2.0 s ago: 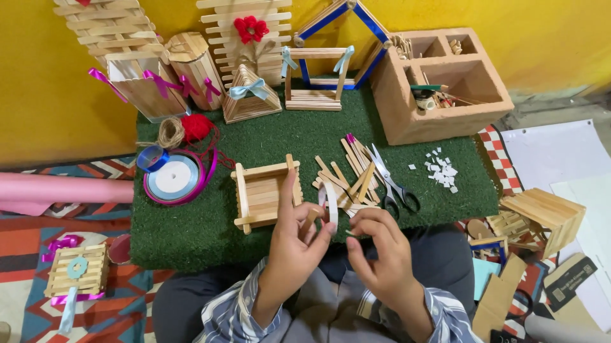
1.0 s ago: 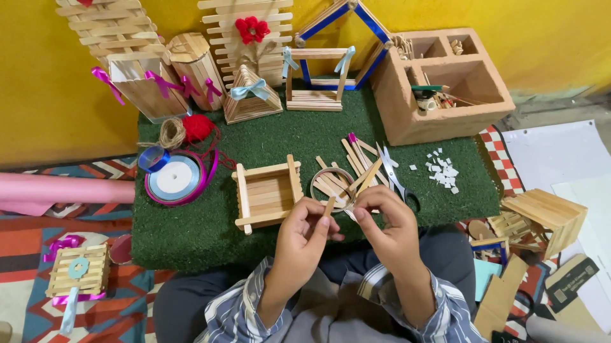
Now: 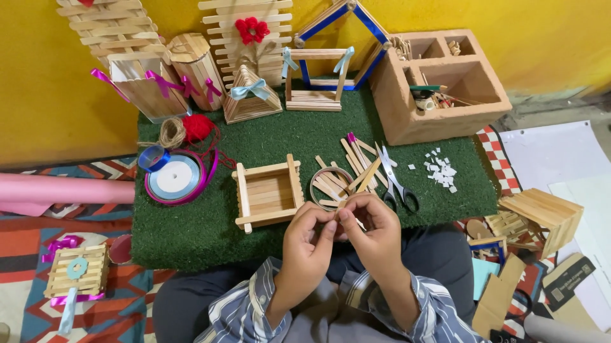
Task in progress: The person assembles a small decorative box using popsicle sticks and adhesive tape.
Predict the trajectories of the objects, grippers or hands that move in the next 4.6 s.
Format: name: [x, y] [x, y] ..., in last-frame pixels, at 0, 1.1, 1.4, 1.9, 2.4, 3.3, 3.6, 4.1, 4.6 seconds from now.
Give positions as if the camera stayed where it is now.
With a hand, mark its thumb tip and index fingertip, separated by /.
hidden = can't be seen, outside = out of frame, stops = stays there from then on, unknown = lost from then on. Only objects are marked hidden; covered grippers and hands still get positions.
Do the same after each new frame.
white adhesive tape roll: [332, 189] [332, 189] [332, 189] [332, 189] [334, 211] [339, 202] [330, 205] [324, 214] [320, 215]
wooden popsicle stick: [340, 215] [340, 262] [350, 235] [284, 199] [309, 217] [319, 217] [310, 210] [301, 210] [300, 209]
black-handled scissors: [392, 180] [392, 180] [392, 180] [392, 180] [392, 180] [392, 180] [391, 179] [399, 179] [387, 198]
left hand: [336, 225]/[339, 222] [345, 251]/[342, 249] [346, 237]/[341, 232] [295, 206]/[301, 205] [337, 228]/[329, 199] [337, 227]/[339, 218] [332, 220]/[332, 207] [327, 217]/[327, 204] [322, 217]/[323, 203]
right hand: [341, 215]/[345, 214] [356, 242]/[354, 242] [358, 231]/[351, 227] [342, 219]/[335, 206] [358, 231]/[355, 221] [345, 240]/[342, 210] [399, 207]/[409, 191] [409, 211]/[407, 186] [399, 227]/[391, 192]

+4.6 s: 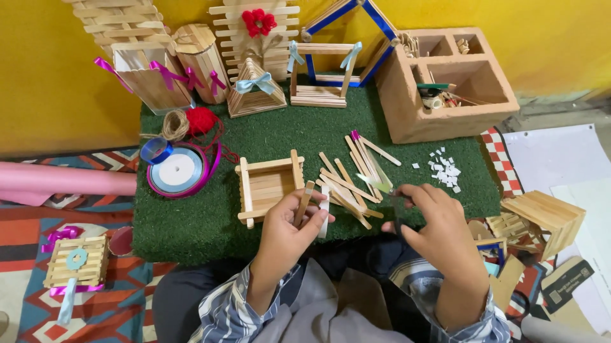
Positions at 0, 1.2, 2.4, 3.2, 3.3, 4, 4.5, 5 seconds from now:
white adhesive tape roll: [324, 211] [323, 203] [336, 228] [335, 221] [338, 223] [346, 196] [350, 169] [351, 169]
wooden popsicle stick: [304, 204] [298, 206] [320, 219] [314, 210] [317, 212] [304, 200] [316, 199] [314, 197]
black-handled scissors: [391, 195] [367, 171] [378, 227] [391, 181] stops
left hand: [325, 212]/[326, 199] [323, 206]/[324, 192] [341, 231]/[344, 214] [336, 221]/[336, 198] [338, 223]/[340, 201] [329, 208]/[311, 178] [315, 204]/[332, 205] [319, 203]/[326, 192]
right hand: [402, 225]/[395, 189] [361, 189]/[371, 169] [398, 242]/[383, 221] [377, 199]/[375, 190] [352, 206]/[353, 199] [333, 223]/[353, 211] [364, 186]/[371, 179] [340, 218]/[353, 209]

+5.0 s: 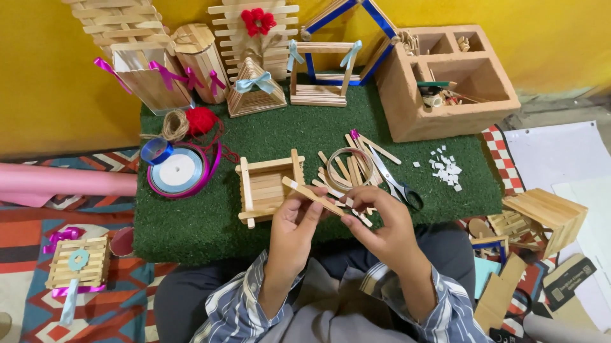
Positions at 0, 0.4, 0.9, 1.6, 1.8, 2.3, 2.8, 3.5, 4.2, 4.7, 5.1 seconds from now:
wooden popsicle stick: [314, 197] [319, 205] [328, 222] [331, 227] [333, 229] [334, 231] [333, 236] [335, 234] [334, 231] [333, 222] [327, 219]
left hand: [318, 203]/[326, 192] [330, 207]/[333, 200] [340, 222]/[332, 215] [346, 227]/[336, 224] [347, 229]/[335, 225] [348, 229]/[340, 228] [348, 230]/[340, 229] [347, 231]/[339, 230] [344, 236]/[332, 228] [333, 222]/[336, 222] [341, 226]/[338, 219]
right hand: [340, 218]/[353, 208] [354, 212]/[362, 214] [365, 215]/[364, 213] [366, 214]/[361, 212] [364, 214]/[359, 212] [361, 215]/[356, 210] [359, 214]/[354, 213] [360, 214]/[354, 212] [357, 220]/[360, 197] [353, 230]/[357, 224] [355, 232]/[360, 227]

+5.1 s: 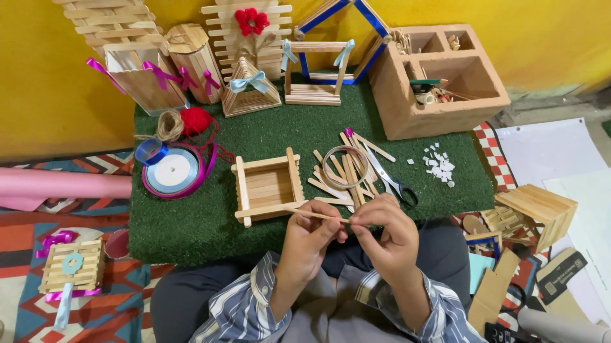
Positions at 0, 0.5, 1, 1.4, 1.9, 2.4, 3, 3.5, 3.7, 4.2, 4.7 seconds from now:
wooden popsicle stick: [323, 216] [318, 217] [322, 210] [319, 212] [319, 210] [326, 206] [329, 206] [342, 215] [351, 219] [357, 221] [352, 216]
left hand: [336, 223]/[334, 217] [340, 225]/[331, 213] [336, 217]/[331, 207] [332, 217]/[328, 206] [337, 220]/[331, 212] [339, 219]/[337, 210] [333, 210]/[341, 199] [346, 220]/[349, 206] [347, 232]/[352, 220] [354, 238]/[358, 229] [355, 238]/[353, 230]
right hand: [350, 229]/[355, 224] [351, 222]/[352, 217] [347, 219]/[349, 214] [347, 223]/[350, 218] [348, 222]/[351, 218] [352, 227]/[353, 227] [371, 207]/[370, 212] [431, 170]/[428, 159] [371, 210]/[365, 197] [358, 215]/[364, 202] [356, 225]/[354, 220]

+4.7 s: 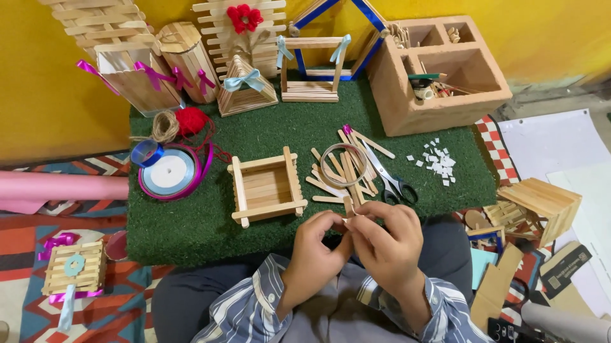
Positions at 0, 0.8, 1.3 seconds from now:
wooden popsicle stick: [349, 215] [226, 181] [255, 181]
left hand: [353, 238]/[350, 230] [211, 202]/[215, 183] [237, 181]/[247, 171]
right hand: [354, 225]/[352, 220] [446, 176]/[451, 158] [294, 187]/[283, 177]

